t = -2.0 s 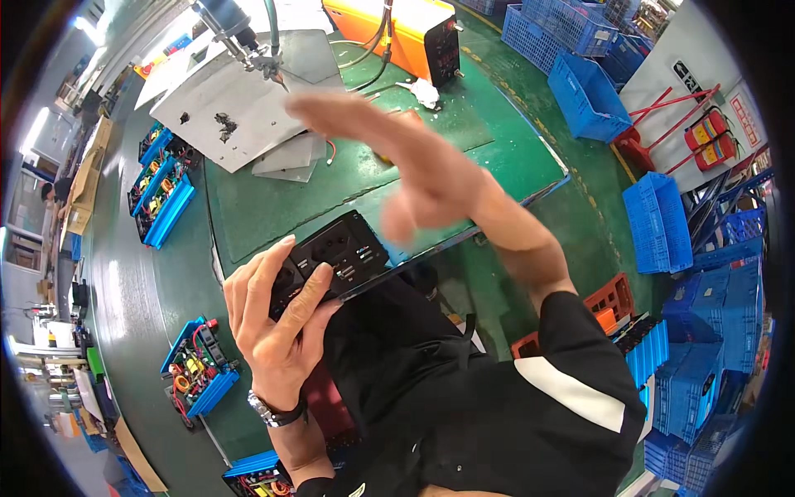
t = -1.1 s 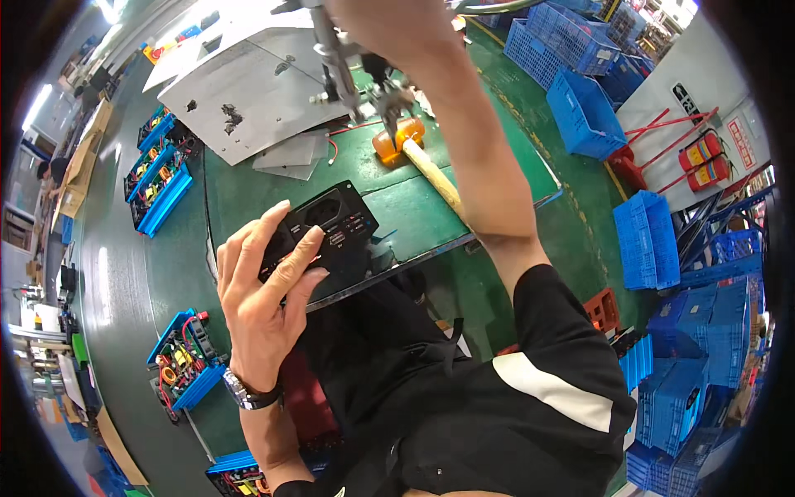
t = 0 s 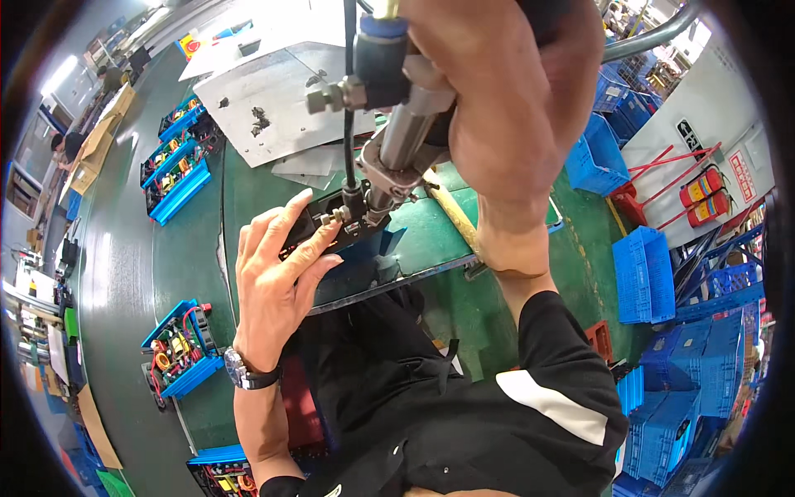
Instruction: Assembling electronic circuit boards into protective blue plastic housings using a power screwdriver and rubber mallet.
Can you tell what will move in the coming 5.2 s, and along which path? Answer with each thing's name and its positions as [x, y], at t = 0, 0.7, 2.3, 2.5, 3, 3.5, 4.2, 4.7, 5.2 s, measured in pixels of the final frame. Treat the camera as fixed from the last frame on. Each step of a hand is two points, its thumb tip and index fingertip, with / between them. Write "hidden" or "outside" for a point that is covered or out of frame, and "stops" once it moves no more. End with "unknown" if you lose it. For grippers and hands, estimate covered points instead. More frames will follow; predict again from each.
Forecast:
power screwdriver with screw feeder: [429, 99] [421, 87] [183, 207] [172, 212] [207, 159] [391, 121] hidden hidden hidden
blue inverter housing with circuit board: [338, 232] [340, 232] [334, 243] [336, 239] [336, 241] [357, 302] [357, 311] [347, 315] [325, 292]
left hand: [336, 261]/[336, 223] [338, 260]/[337, 219] [325, 253]/[300, 233] [326, 255]/[301, 235] [341, 256]/[290, 217] [362, 352]/[274, 302] [356, 362]/[274, 322] [344, 356]/[271, 324] [348, 334]/[287, 301]
right hand: outside outside [155, 154]/[169, 146] [135, 143]/[160, 151] [183, 65]/[209, 105] [355, 60]/[371, 50] [405, 269]/[376, 283] [392, 266]/[365, 271] [382, 252]/[362, 255]

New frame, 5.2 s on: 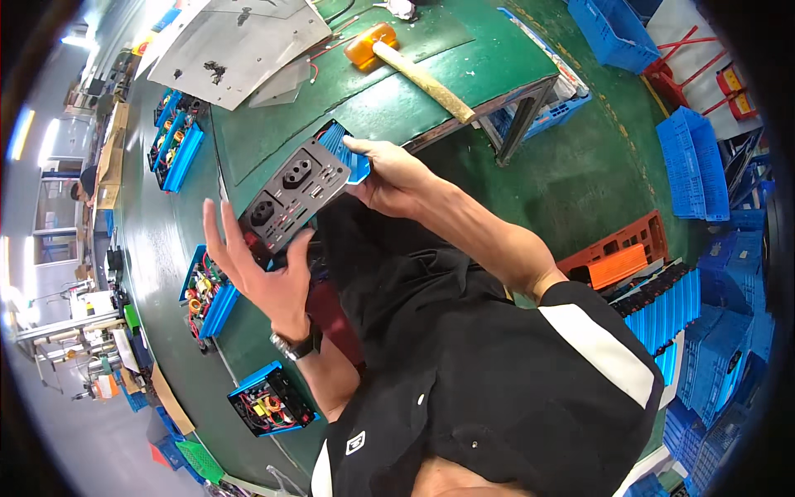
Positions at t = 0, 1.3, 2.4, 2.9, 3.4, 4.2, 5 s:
blue inverter housing with circuit board: [298, 190] [308, 148] [322, 163] [334, 176] [384, 147] [267, 256] [276, 396]
blue inverter housing with circuit board: [272, 401] [272, 401] [272, 401] [272, 401] [272, 401] [272, 401] [328, 468]
left hand: [306, 222]/[223, 201] [289, 160]/[244, 113] [301, 197]/[239, 166] [313, 211]/[241, 191] [356, 232]/[305, 209] [274, 420]/[273, 430] [334, 476]/[331, 460]
right hand: [348, 136]/[328, 145] [298, 153]/[287, 97] [341, 172]/[317, 115] [355, 185]/[328, 120] [435, 161]/[424, 147] [238, 248]/[234, 233] [251, 421]/[255, 405]

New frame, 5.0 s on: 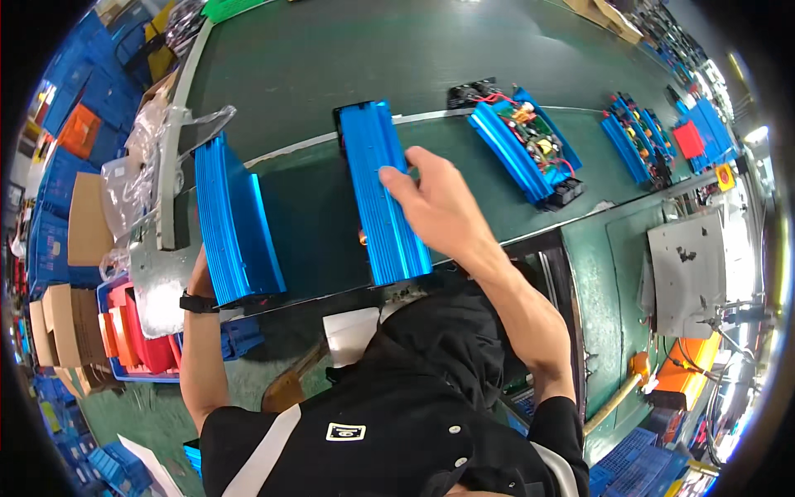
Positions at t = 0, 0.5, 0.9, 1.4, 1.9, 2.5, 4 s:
blue inverter housing with circuit board: [383, 193] [240, 219] [229, 233] [230, 229] [230, 229] hidden hidden
blue inverter housing with circuit board: [236, 224] [191, 242] [163, 232] [167, 241] hidden hidden hidden
blue inverter housing with circuit board: [524, 145] [524, 145] [524, 145] [517, 136] [598, 235] [617, 322] [635, 335]
left hand: [220, 227]/[240, 217] [171, 231]/[188, 223] [142, 231]/[146, 214] [110, 217]/[103, 199] [616, 185]/[600, 167] [645, 295]/[639, 285] [622, 342]/[653, 321]
right hand: [382, 171]/[402, 183] [220, 214]/[241, 204] [198, 224]/[228, 206] [485, 139]/[491, 130] [588, 274]/[590, 267] [625, 375]/[650, 374] [612, 356]/[637, 339]

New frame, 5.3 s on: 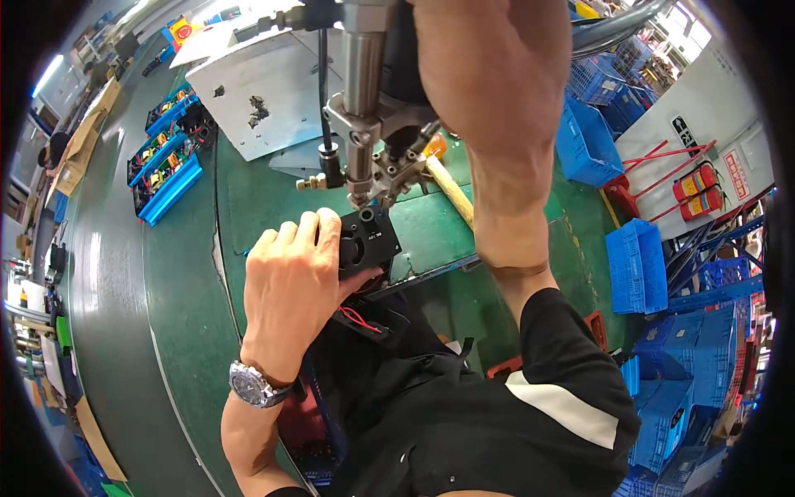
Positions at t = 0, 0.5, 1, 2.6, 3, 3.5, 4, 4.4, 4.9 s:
power screwdriver with screw feeder: [397, 62] [377, 75] [382, 74] [267, 91] [265, 87] [234, 121] [294, 12] outside hidden
blue inverter housing with circuit board: [348, 255] [350, 257] [345, 258] [334, 256] [334, 256] [329, 255] [330, 246] [335, 235] [335, 251]
left hand: [363, 270]/[323, 224] [364, 272]/[325, 228] [356, 270]/[325, 221] [390, 259]/[338, 220] [392, 259]/[339, 219] [384, 253]/[336, 222] [382, 247]/[328, 217] [309, 194]/[300, 194] [314, 333]/[310, 311]
right hand: outside outside outside [105, 86]/outside unknown

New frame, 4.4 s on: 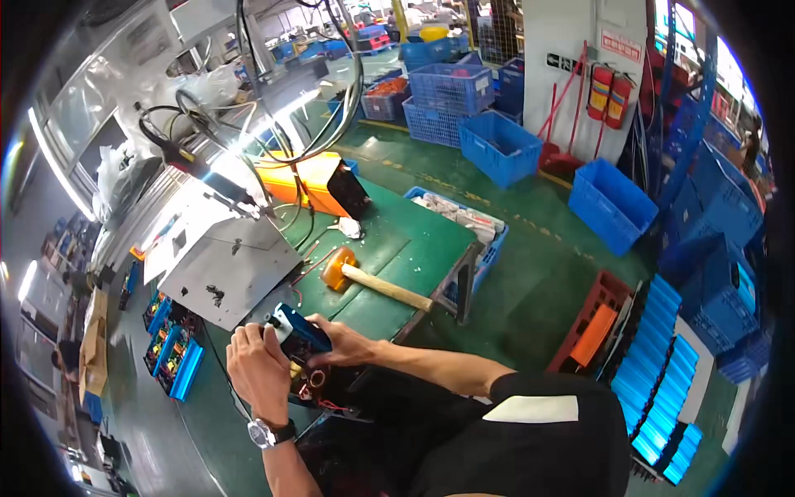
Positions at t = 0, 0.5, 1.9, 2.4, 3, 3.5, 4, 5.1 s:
blue inverter housing with circuit board: [302, 350] [319, 363] [337, 435] [357, 427] [380, 435] [354, 456] [353, 454] [358, 435]
left hand: [265, 330]/[261, 332] [330, 428]/[313, 410] [329, 451]/[299, 445] [322, 421]/[329, 428] [328, 430]/[346, 429] [301, 455]/[317, 451] [313, 455]/[312, 455] [321, 433]/[332, 440]
right hand: [309, 365]/[301, 321] [312, 338]/[321, 349] [420, 388]/[422, 376] [335, 341]/[345, 348] [316, 347]/[310, 358] [379, 443]/[366, 421] [395, 458]/[375, 422] [419, 383]/[400, 356]

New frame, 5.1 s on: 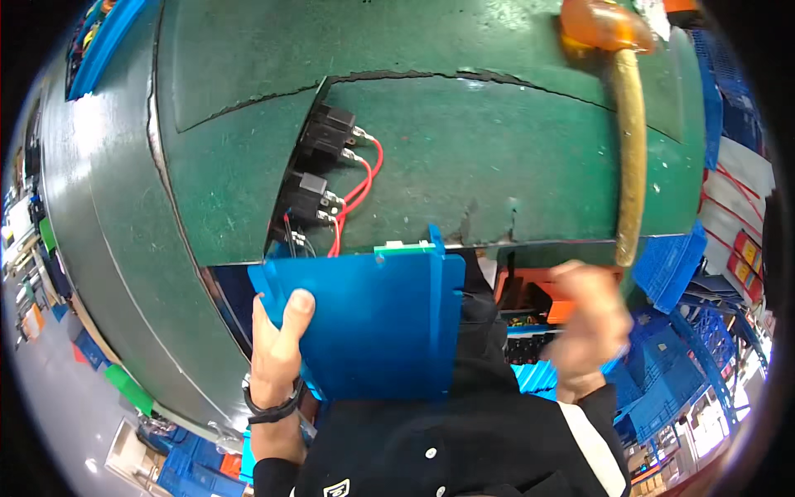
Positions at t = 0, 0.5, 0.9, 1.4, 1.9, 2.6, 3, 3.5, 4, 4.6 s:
blue inverter housing with circuit board: [366, 323] [390, 300] [392, 294] [397, 289] [389, 274] [402, 430] [401, 265] [413, 233] [421, 224] [418, 235]
orange rubber mallet with wooden handle: [629, 112] [678, 180] [494, 214] [633, 166] [567, 141] [605, 131] [621, 128] stops
left hand: [305, 293]/[313, 274] [319, 249]/[348, 236] [326, 239]/[355, 246] [323, 239]/[353, 220] [319, 227]/[347, 211] outside/[186, 431] [321, 274]/[270, 259] [382, 282]/[388, 300] [399, 275]/[384, 276] [389, 287]/[400, 299]
right hand: [522, 365]/[537, 275] [607, 217]/[635, 180] [544, 248]/[538, 232] [594, 208]/[620, 189] [570, 183]/[584, 142] [499, 403]/[525, 252] [482, 226]/[500, 193] [540, 264]/[531, 237] [440, 292]/[469, 182] [443, 311]/[448, 217]

